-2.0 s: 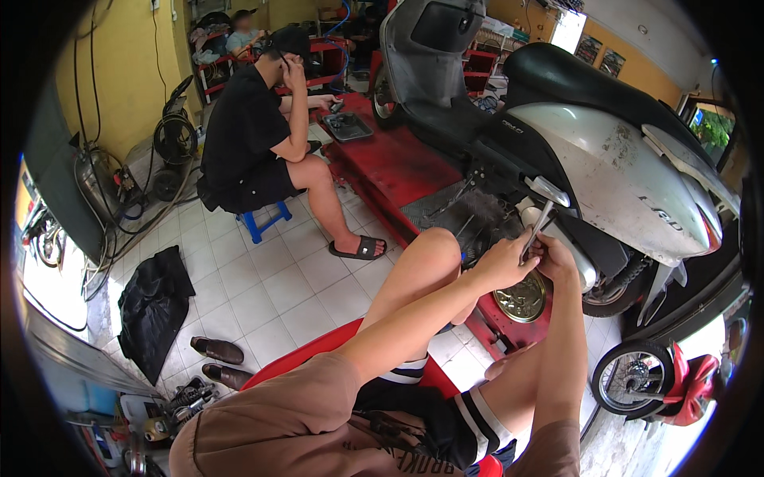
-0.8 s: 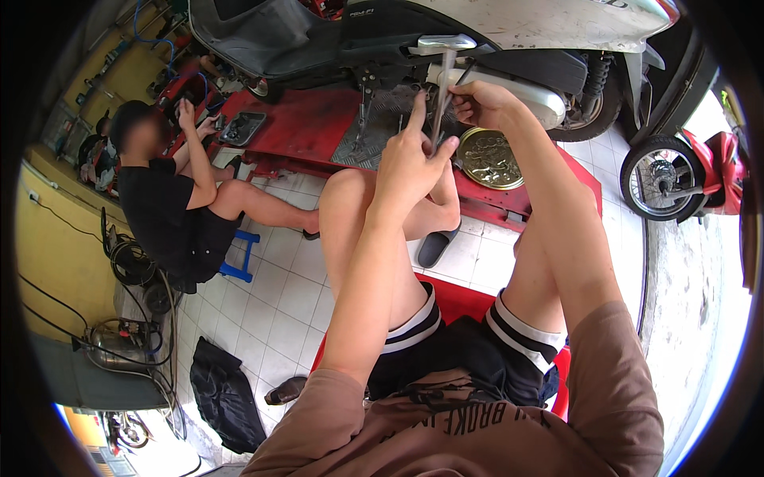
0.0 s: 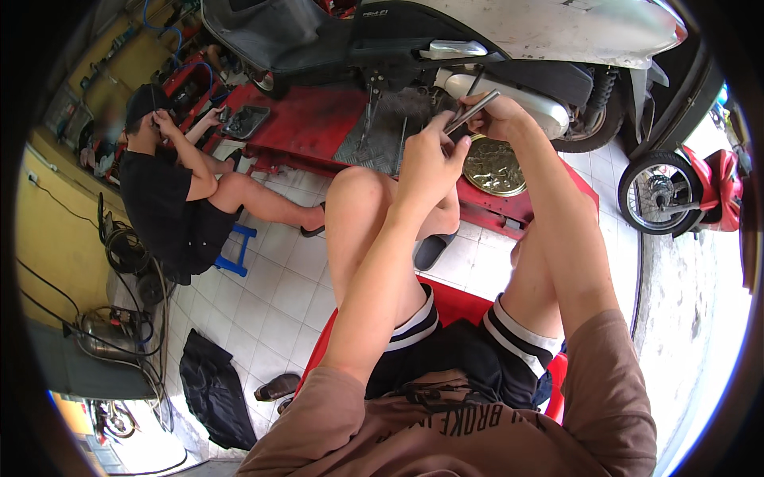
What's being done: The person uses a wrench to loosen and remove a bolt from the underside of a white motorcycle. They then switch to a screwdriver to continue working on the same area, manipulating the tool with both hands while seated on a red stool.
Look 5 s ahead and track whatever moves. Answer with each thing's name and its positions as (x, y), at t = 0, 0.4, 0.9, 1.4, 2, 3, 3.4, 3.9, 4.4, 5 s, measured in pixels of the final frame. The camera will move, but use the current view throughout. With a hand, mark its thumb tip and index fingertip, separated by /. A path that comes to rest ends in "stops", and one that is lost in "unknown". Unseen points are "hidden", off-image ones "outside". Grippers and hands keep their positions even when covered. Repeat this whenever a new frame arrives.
T-handle socket wrench: (467, 112) (468, 116) (462, 122) (462, 125) (464, 124) (476, 116) (478, 121) (487, 141) (516, 152) (575, 201)
left hand: (467, 137)/(454, 123) (450, 119)/(461, 141) (454, 124)/(460, 132) (466, 131)/(479, 150) (476, 130)/(483, 155) (474, 148)/(463, 149) (476, 154)/(462, 155) (487, 197)/(476, 187) (483, 214)/(471, 193) (477, 212)/(470, 198)
right hand: (461, 95)/(464, 101) (458, 97)/(460, 104) (454, 101)/(454, 109) (446, 120)/(451, 127) (455, 122)/(457, 127) (470, 112)/(474, 124) (470, 118)/(474, 128) (483, 143)/(487, 147) (542, 146)/(535, 148) (596, 203)/(594, 201)

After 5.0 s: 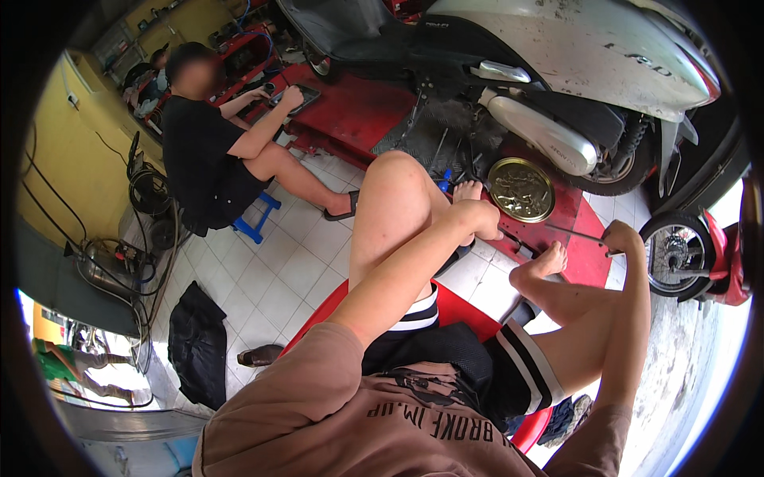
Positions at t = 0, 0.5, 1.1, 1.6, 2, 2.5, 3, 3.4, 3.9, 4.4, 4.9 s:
T-handle socket wrench: (587, 237) (585, 235) (577, 245) (572, 245) (572, 220) (591, 222) (600, 245) (596, 231) (584, 233) (582, 233) (575, 220)
small metal bolt: hidden hidden hidden hidden hidden hidden (545, 204) (531, 207) (532, 203) (533, 206) (532, 187)
left hand: (493, 227)/(490, 214) (502, 234)/(488, 217) (501, 233)/(488, 220) (495, 232)/(484, 221) (512, 195)/(498, 207) (542, 202)/(540, 212) (541, 204)/(540, 199) (534, 200)/(534, 201) (527, 195)/(530, 196) (528, 199)/(532, 199) (523, 185)/(524, 182)
right hand: (607, 243)/(605, 242) (599, 237)/(600, 237) (589, 249)/(595, 253) (583, 256)/(588, 254) (581, 234)/(585, 228) (607, 230)/(611, 230) (613, 255)/(617, 258) (611, 242)/(615, 242) (599, 240)/(605, 240) (598, 241)/(603, 243) (590, 234)/(594, 248)

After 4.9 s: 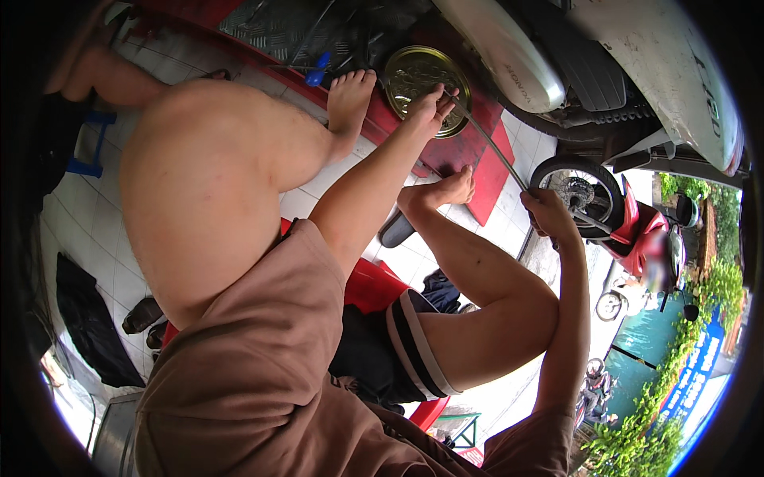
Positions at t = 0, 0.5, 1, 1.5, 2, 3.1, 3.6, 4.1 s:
T-handle socket wrench: (504, 161) (505, 153) (496, 138) (489, 153) (476, 145) (451, 109) (450, 114) (437, 118)
small metal bolt: (449, 93) (447, 82) (450, 56) hidden hidden hidden hidden hidden
left hand: (437, 88)/(440, 84) (445, 77)/(446, 78) (461, 66)/(462, 67) (489, 76)/(484, 74) (482, 77)/(475, 81) (432, 112)/(422, 112) (441, 135)/(439, 131) (427, 160)/(424, 149)
right hand: (523, 194)/(524, 212) (526, 187)/(527, 197) (509, 180)/(505, 182) (490, 186)/(485, 185) (476, 178)/(471, 175) (417, 120)/(410, 124) (415, 120)/(409, 124) (401, 128)/(394, 125)

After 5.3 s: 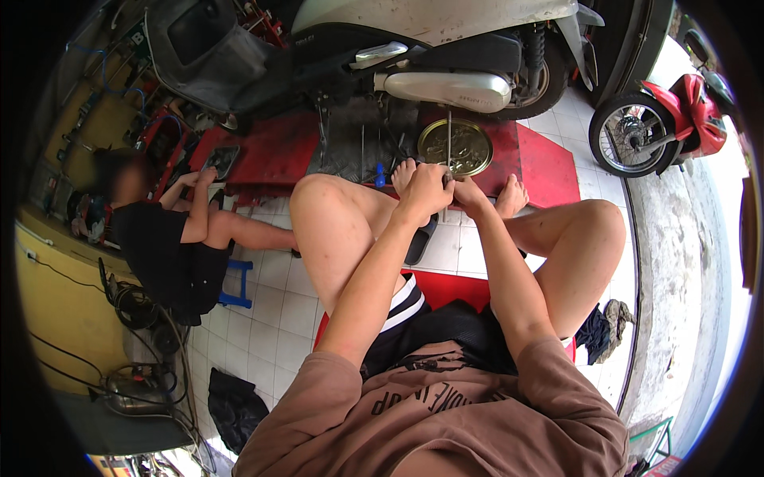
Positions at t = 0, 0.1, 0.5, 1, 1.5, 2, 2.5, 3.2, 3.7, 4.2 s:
T-handle socket wrench: (450, 151) (447, 151) (450, 151) (447, 150) (446, 143) (445, 151) (436, 157) (444, 151) (444, 151) (447, 144)
left hand: (450, 183)/(445, 180) (448, 182)/(444, 179) (449, 182)/(446, 179) (444, 175)/(439, 173) (446, 172)/(445, 164) (454, 226)/(449, 202) (466, 197)/(459, 163) (450, 201)/(429, 177) (469, 205)/(456, 171) (476, 198)/(468, 166)
right hand: (443, 182)/(437, 184) (441, 183)/(436, 185) (444, 182)/(440, 182) (441, 176)/(440, 183) (441, 179)/(442, 184) (442, 173)/(443, 177) (437, 163)/(439, 170) (448, 152)/(446, 156) (449, 148)/(447, 155) (453, 146)/(450, 151)

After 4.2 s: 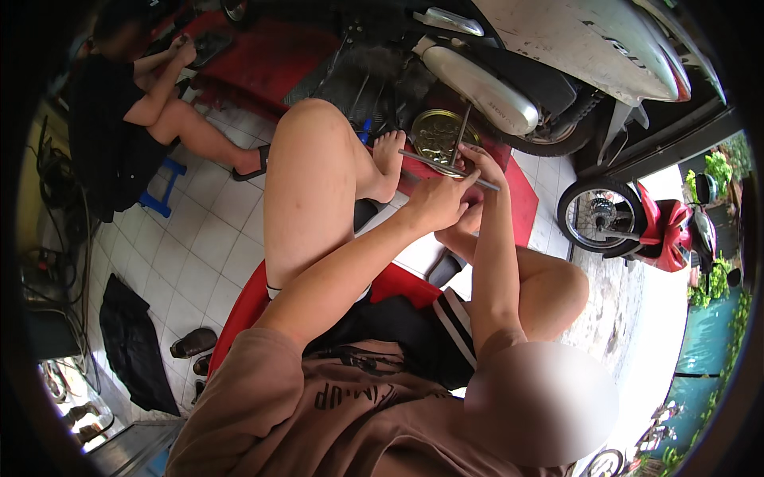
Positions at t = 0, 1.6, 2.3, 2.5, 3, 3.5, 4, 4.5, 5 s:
left hand: (464, 206)/(471, 172) (455, 206)/(442, 198) (458, 205)/(443, 192) (461, 179)/(445, 156) (453, 178)/(439, 174) (457, 183)/(445, 161) (453, 186)/(437, 183) (448, 177)/(455, 162) (441, 158)/(420, 125)

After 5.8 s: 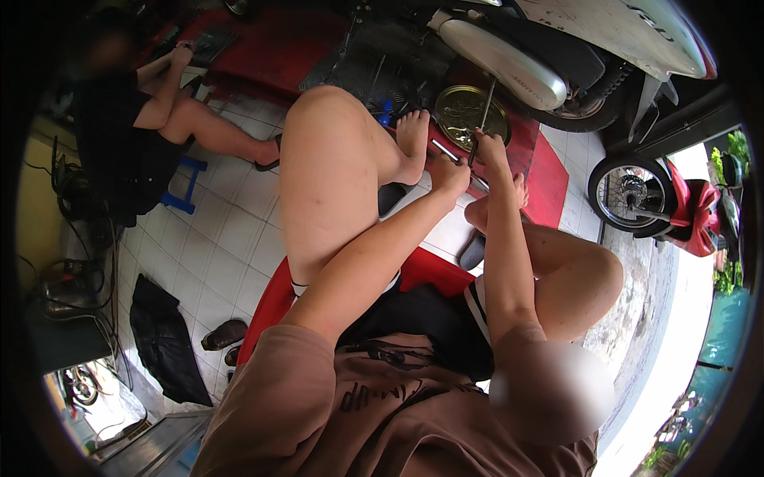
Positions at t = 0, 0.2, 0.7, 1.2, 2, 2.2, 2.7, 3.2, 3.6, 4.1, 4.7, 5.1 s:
T-handle socket wrench: (485, 119) (486, 120) (479, 115) (476, 124) (511, 167) (511, 167) (507, 166) (501, 166) (461, 157) (455, 149) (473, 153) (485, 146)
small metal bolt: hidden hidden hidden hidden hidden hidden hidden (456, 131) (460, 119) (494, 107) (514, 114) (519, 104)
left hand: (462, 161)/(457, 164) (475, 163)/(470, 163) (462, 168)/(458, 165) (458, 175)/(455, 167) (434, 145)/(432, 138) (450, 144)/(439, 138) (456, 146)/(445, 141) (457, 130)/(450, 134) (462, 110)/(461, 111) (494, 103)/(493, 108) (511, 116)/(508, 119) (516, 104)/(514, 108)
right hand: (478, 128)/(477, 138) (481, 123)/(474, 135) (469, 124)/(465, 134) (456, 138)/(453, 146) (491, 158)/(484, 163) (493, 162)/(489, 171) (485, 167)/(480, 175) (482, 171)/(477, 184) (453, 171)/(428, 186) (451, 164)/(424, 172) (465, 165)/(438, 175) (482, 159)/(456, 169)

